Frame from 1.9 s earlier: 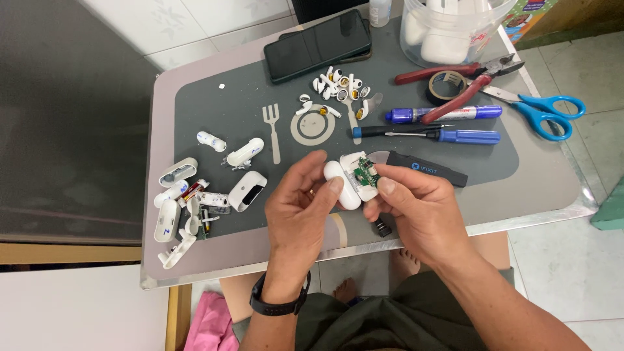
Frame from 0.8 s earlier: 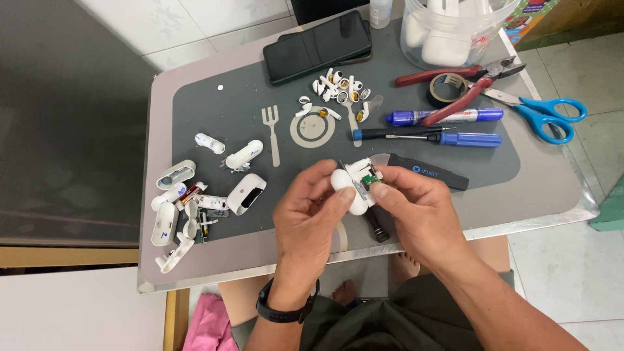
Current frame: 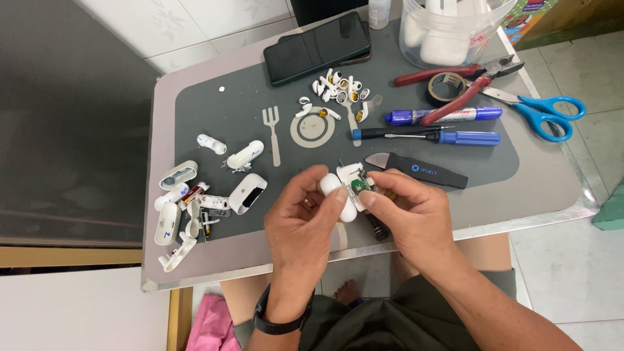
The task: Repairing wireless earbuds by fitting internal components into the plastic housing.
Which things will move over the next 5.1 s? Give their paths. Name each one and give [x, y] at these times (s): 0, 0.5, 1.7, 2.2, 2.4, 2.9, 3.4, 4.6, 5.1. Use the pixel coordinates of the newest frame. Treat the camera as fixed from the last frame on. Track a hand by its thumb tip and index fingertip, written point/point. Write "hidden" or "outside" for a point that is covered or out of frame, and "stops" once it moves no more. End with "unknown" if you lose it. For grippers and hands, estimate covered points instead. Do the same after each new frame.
white earbud case insert with lid and green circuit board: [347, 191] [348, 191] [319, 193] [261, 195] [260, 194] [214, 211] [204, 221] [207, 224] [216, 222]
white case shell with black inner pad: [248, 194] [248, 194] [248, 194] [248, 194] [248, 194] [248, 194] [239, 196] [228, 198] [241, 204]
left hand: [343, 192]/[325, 171] [335, 200]/[328, 173] [314, 204]/[304, 176] [249, 204]/[246, 175] [248, 205]/[244, 174] [206, 225]/[193, 190] [192, 231]/[183, 201] [196, 233]/[184, 205] [199, 230]/[190, 202]
right hand: [361, 197]/[362, 180] [371, 195]/[359, 179] [377, 191]/[374, 193] unknown

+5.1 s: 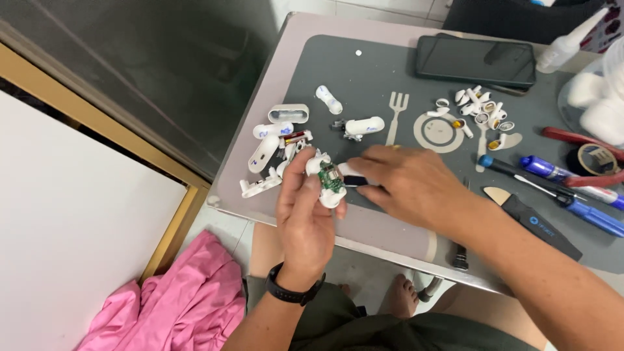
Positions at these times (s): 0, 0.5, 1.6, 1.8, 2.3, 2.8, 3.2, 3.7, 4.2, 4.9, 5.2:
white earbud case insert with lid and green circuit board: [328, 179] [342, 179] [353, 172] [350, 178] [356, 189] [355, 187] [356, 187] [365, 191] [367, 190] [356, 182] [355, 181]
white case shell with black inner pad: [353, 175] [393, 176] [408, 162] [404, 163] [402, 169] [400, 171] [406, 174] [402, 175] [403, 177] [399, 176] [405, 181]
left hand: [312, 179]/[310, 148] [329, 179]/[323, 150] [355, 190]/[339, 150] [356, 194]/[345, 162] [361, 207]/[355, 190] [361, 203]/[354, 184] [361, 202]/[354, 181] [370, 206]/[362, 179] [371, 207]/[363, 177] [363, 201]/[346, 162] [363, 201]/[343, 161]
right hand: [361, 190]/[352, 169] [390, 186]/[378, 165] [404, 180]/[408, 153] [402, 180]/[405, 155] [403, 187]/[400, 159] [401, 189]/[394, 161] [404, 194]/[403, 170] [402, 194]/[392, 165] [401, 194]/[394, 165] [398, 196]/[387, 167] [401, 201]/[390, 170]

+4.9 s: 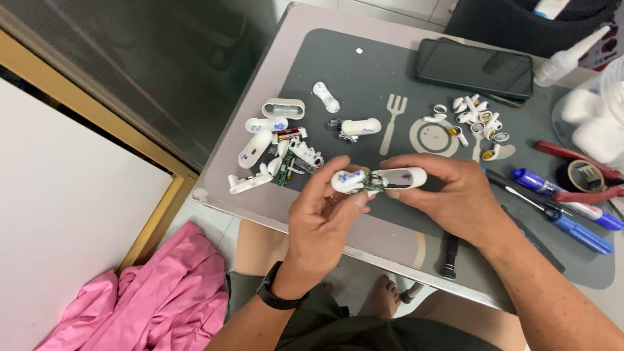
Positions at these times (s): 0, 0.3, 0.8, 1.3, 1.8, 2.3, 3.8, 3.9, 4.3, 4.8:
white earbud case insert with lid and green circuit board: [357, 181] [356, 181] [359, 181] [360, 181] [361, 183] [361, 183] [356, 180] [357, 187] [366, 195] [371, 195]
white case shell with black inner pad: [401, 178] [406, 184] [408, 174] [404, 175] [410, 168] [412, 166] [395, 177] stops
left hand: [362, 201]/[348, 160] [363, 202]/[345, 159] [364, 202]/[346, 158] [363, 201]/[344, 157] [362, 202]/[343, 157] [363, 201]/[344, 156] [359, 198]/[345, 156] [360, 201]/[349, 164] [361, 210]/[359, 186] [360, 216]/[369, 189]
right hand: [397, 199]/[388, 168] [400, 204]/[391, 171] [402, 200]/[396, 168] [406, 197]/[398, 162] [409, 194]/[403, 153] [418, 186]/[403, 152] unknown

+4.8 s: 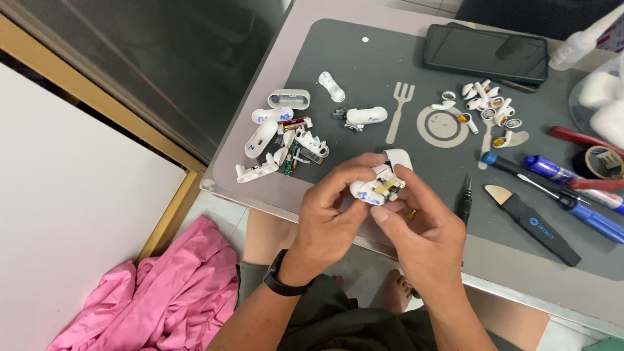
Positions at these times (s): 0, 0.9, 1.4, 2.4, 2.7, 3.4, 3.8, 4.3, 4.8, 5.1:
white earbud case insert with lid and green circuit board: [377, 186] [378, 183] [358, 214] [366, 209] [375, 218] [389, 231] [382, 220] [359, 209] [402, 186] [418, 201]
white case shell with grey interior: [289, 99] [289, 99] [289, 99] [278, 92] [287, 90] [300, 83] [369, 111] [461, 175] [474, 216] [484, 216]
left hand: [366, 207]/[374, 180] [377, 201]/[374, 178] [355, 219]/[350, 195] [359, 222]/[356, 204] unknown
right hand: [379, 218]/[395, 172] [392, 212]/[401, 175] [417, 207]/[415, 188] [310, 100]/[290, 83] [319, 93]/[305, 77] [334, 96]/[326, 72] [394, 141]/[388, 114] [471, 202]/[489, 173] [474, 239]/[485, 216] [483, 242]/[497, 214]

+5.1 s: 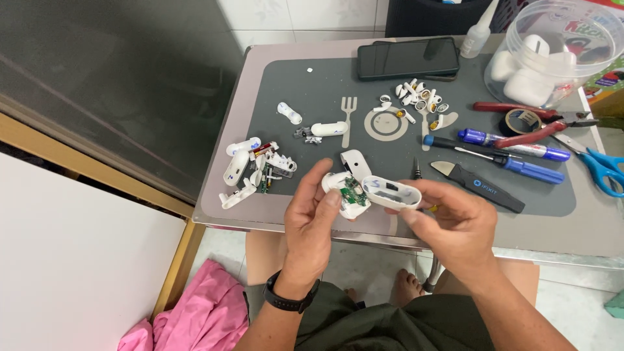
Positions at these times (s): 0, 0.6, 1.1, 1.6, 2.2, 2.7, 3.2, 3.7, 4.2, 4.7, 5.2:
white earbud case insert with lid and green circuit board: [346, 194] [368, 204] [381, 208] [381, 207] [384, 204] [382, 200] [390, 195] [393, 199] [371, 180] [395, 207] [397, 216]
white case shell with grey interior: [391, 193] [400, 215] [401, 223] [400, 221] [400, 217] [393, 212] [396, 209] [396, 213] [376, 191] [384, 214] [381, 217]
left hand: [335, 195]/[327, 162] [367, 215]/[358, 177] [378, 220]/[373, 178] [376, 223]/[374, 180] [382, 228]/[389, 184] [379, 231]/[382, 181] [377, 223]/[381, 175] [382, 228]/[382, 188] [367, 205]/[351, 168] [384, 233]/[389, 176] [396, 232]/[378, 173]
right hand: [401, 215]/[406, 189] [410, 227]/[408, 200] [411, 237]/[412, 208] [412, 226]/[412, 196] [410, 216]/[410, 191] [403, 244]/[400, 178] [408, 214]/[403, 177] [407, 223]/[401, 185] [399, 215]/[397, 169] [389, 233]/[385, 184] [411, 227]/[394, 188]

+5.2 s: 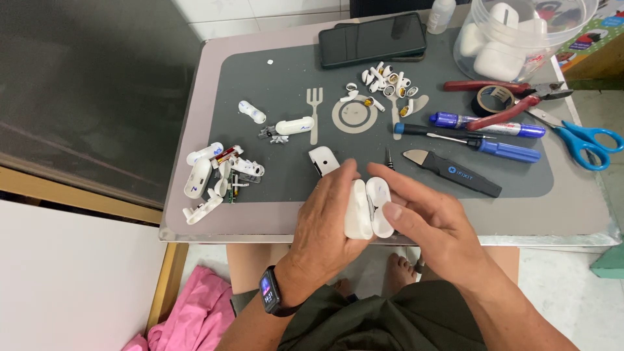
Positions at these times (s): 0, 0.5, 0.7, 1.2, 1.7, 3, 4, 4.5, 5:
white earbud case insert with lid and green circuit board: [377, 206] [368, 201] [373, 201] [368, 197] [376, 198] hidden hidden hidden hidden
white case shell with black inner pad: [324, 161] [324, 161] [324, 161] [324, 161] [324, 161] [329, 167] [331, 158] [330, 157] [337, 158]
left hand: [378, 222]/[353, 162] [370, 214]/[356, 163] [375, 233]/[369, 170] [374, 234]/[361, 172] [379, 232]/[369, 173] [340, 177]/[318, 142] [326, 165]/[314, 143] [328, 168]/[317, 140] [290, 151]/[288, 131]
right hand: [392, 216]/[372, 175] [365, 220]/[370, 177] [375, 221]/[374, 172] [377, 211]/[367, 173] [373, 212]/[366, 171] [352, 177]/[319, 147] [348, 159]/[323, 137] [345, 155]/[324, 139] [352, 147]/[323, 142]

